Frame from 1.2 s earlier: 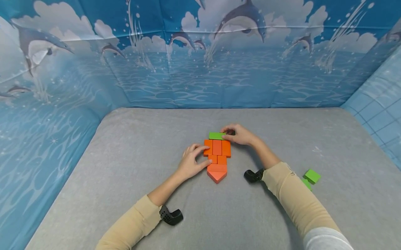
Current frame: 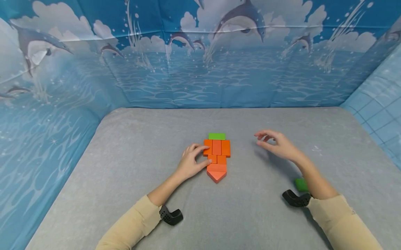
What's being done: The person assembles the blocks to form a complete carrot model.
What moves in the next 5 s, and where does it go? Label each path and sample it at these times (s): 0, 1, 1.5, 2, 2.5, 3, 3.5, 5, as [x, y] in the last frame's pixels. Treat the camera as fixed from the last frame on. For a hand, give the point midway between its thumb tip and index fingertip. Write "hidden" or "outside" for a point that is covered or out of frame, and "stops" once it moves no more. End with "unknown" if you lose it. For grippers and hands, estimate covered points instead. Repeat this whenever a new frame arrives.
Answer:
small green square block: hidden [311, 175] [312, 175] [291, 150] [246, 131] [231, 129] [228, 130] [228, 131]
right hand: [262, 139] [316, 175] [317, 176] [296, 151] [253, 132] [238, 130] [234, 131] [285, 155]

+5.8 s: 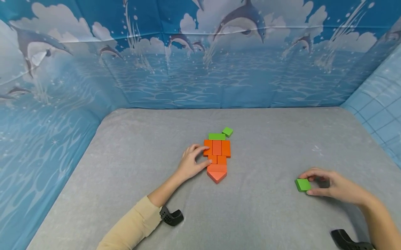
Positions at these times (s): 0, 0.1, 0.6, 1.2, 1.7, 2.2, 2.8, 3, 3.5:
small green square block: [303, 185] [302, 184] [294, 176] [243, 134] [215, 127] [208, 127] [208, 129] [207, 129] hidden
right hand: [309, 185] [309, 185] [299, 176] [249, 135] [220, 126] [214, 126] stops

